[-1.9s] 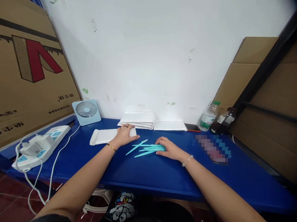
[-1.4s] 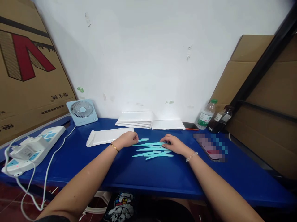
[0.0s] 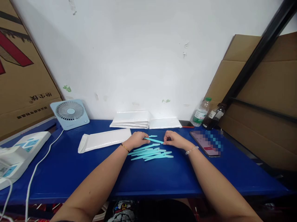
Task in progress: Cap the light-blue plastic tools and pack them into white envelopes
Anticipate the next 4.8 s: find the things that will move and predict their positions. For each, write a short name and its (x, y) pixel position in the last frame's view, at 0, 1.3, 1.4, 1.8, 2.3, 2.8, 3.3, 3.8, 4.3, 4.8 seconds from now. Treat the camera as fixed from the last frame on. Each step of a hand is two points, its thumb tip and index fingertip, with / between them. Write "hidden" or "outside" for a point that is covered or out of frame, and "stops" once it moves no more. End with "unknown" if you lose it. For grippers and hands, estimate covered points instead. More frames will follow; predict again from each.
light-blue plastic tool: hidden hidden hidden hidden hidden (144, 157) (144, 157) (144, 157) (144, 157) (149, 141)
left hand: (151, 142)/(149, 142) (145, 149)/(142, 147) (143, 152)/(142, 150) (148, 143)/(147, 144) (151, 153)/(148, 148) (147, 142)/(145, 141) (157, 150)/(153, 149) (151, 143)/(150, 145) (151, 151)/(147, 147) (146, 144)/(144, 143)
right hand: (163, 144)/(166, 144) (164, 137)/(164, 138) (163, 137)/(163, 138) (155, 143)/(157, 145) (157, 150)/(158, 147) (164, 140)/(165, 141) (161, 151)/(164, 150) (161, 143)/(162, 144) (157, 151)/(158, 148) (163, 140)/(164, 141)

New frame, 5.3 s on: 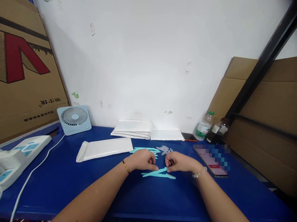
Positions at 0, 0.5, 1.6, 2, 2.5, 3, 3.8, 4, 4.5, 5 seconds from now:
light-blue plastic tool: (155, 173) (149, 153) hidden hidden hidden hidden hidden hidden hidden hidden
light-blue plastic tool: hidden hidden hidden (157, 156) (152, 162) (153, 161) (149, 165) stops
left hand: (157, 170)/(154, 166) (146, 154)/(145, 153) (148, 154)/(148, 156) (151, 157)/(150, 158) (147, 164)/(146, 161) (148, 162)/(147, 161) (147, 158)/(145, 154) (142, 155)/(142, 154) (146, 153)/(145, 153) (146, 154)/(145, 154)
right hand: (169, 171)/(169, 169) (169, 155)/(170, 153) (168, 152)/(167, 152) (165, 157)/(164, 157) (172, 159)/(171, 158) (169, 162)/(168, 165) (170, 154)/(167, 154) (167, 154)/(166, 154) (165, 151)/(166, 154) (165, 153)/(164, 156)

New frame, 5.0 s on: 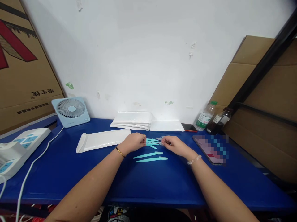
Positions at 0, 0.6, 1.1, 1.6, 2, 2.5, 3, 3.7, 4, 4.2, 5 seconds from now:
left hand: (145, 145)/(144, 145) (147, 146)/(145, 143) (145, 145)/(144, 145) (148, 140)/(148, 142) (147, 140)/(148, 141) (148, 141)/(149, 142) (145, 145)/(147, 143) (144, 142)/(145, 141) (144, 141)/(143, 143) (146, 139)/(147, 142) (151, 144)/(151, 146)
right hand: (164, 143)/(163, 146) (169, 142)/(166, 143) (170, 146)/(170, 145) (167, 140)/(167, 142) (166, 139)/(168, 141) (165, 141)/(167, 142) (174, 137)/(175, 138) (168, 138)/(166, 138) (166, 139)/(164, 139) (164, 140)/(163, 140) (161, 145)/(161, 146)

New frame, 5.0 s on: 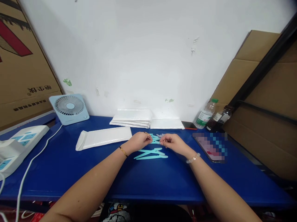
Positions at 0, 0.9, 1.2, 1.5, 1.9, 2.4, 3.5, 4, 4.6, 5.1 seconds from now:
light-blue plastic tool: hidden hidden (152, 142) (153, 141) (154, 141) (156, 147) (151, 146) stops
left hand: (151, 141)/(151, 143) (151, 150)/(154, 149) (148, 142)/(149, 140) (147, 141)/(146, 142) (148, 140)/(147, 141) (153, 144)/(151, 143) (145, 138)/(146, 139) (147, 137)/(148, 138) (145, 138)/(146, 135) (144, 138)/(145, 138)
right hand: (161, 143)/(161, 144) (167, 140)/(165, 140) (167, 142)/(167, 143) (166, 143)/(165, 143) (164, 141)/(162, 142) (164, 142)/(162, 140) (165, 136)/(167, 135) (162, 137)/(164, 137) (165, 137)/(165, 137) (165, 135)/(165, 136)

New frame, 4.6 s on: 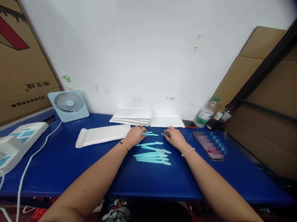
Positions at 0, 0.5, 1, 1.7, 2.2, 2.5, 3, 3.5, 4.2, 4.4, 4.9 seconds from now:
bunch of light-blue plastic tools: (152, 155) (152, 155) (152, 155) (152, 155) (152, 155) (152, 155) (152, 155) (152, 155) (155, 152) (155, 149) (150, 143)
light-blue plastic tool: (151, 135) (150, 135) (152, 134) (155, 139) (145, 145) (145, 145) (145, 145) (145, 145) hidden hidden hidden
left hand: (145, 136)/(146, 133) (144, 136)/(145, 136) (148, 134)/(148, 134) (153, 140)/(152, 138) (144, 136)/(143, 137) (144, 134)/(144, 135) (147, 134)/(146, 134) (146, 134)/(146, 135) (150, 161)/(151, 143) (150, 154)/(150, 148) (146, 148)/(146, 134)
right hand: (165, 135)/(165, 135) (165, 133)/(165, 134) (164, 134)/(162, 134) (162, 137)/(159, 137) (170, 133)/(167, 133) (169, 137)/(167, 136) (167, 130)/(168, 131) (165, 133)/(167, 132) (159, 156)/(155, 140) (158, 159)/(153, 149) (157, 148)/(155, 146)

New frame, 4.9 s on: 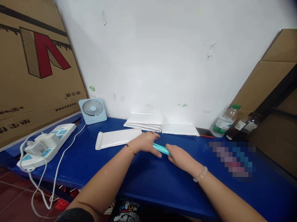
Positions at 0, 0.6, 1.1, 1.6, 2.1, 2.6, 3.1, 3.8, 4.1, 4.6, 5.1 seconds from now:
white padded envelope: (118, 138) (138, 154) (148, 147) (144, 143) (144, 144) (142, 147) (142, 147) (141, 146) (139, 147) (150, 135) (152, 146)
bunch of light-blue plastic tools: (162, 149) (181, 135) (181, 143) (179, 151) (168, 150) (170, 152) (170, 152) (164, 148) hidden hidden hidden
left hand: (157, 153)/(158, 139) (134, 145)/(130, 134) (148, 167)/(160, 148) (156, 155)/(162, 136) (159, 157)/(166, 138) (160, 158)/(164, 137) (161, 158)/(164, 137) (160, 153)/(161, 131) (159, 158)/(161, 132) (157, 152)/(154, 124) (155, 143)/(157, 144)
right hand: (169, 155)/(167, 153) (177, 139)/(177, 142) (185, 153)/(185, 153) (190, 161)/(189, 160) (175, 153)/(169, 149) (185, 134)/(179, 131) (185, 136)/(177, 133) (167, 145)/(169, 135) (164, 150)/(163, 145) (171, 130)/(172, 132) (176, 131)/(174, 124)

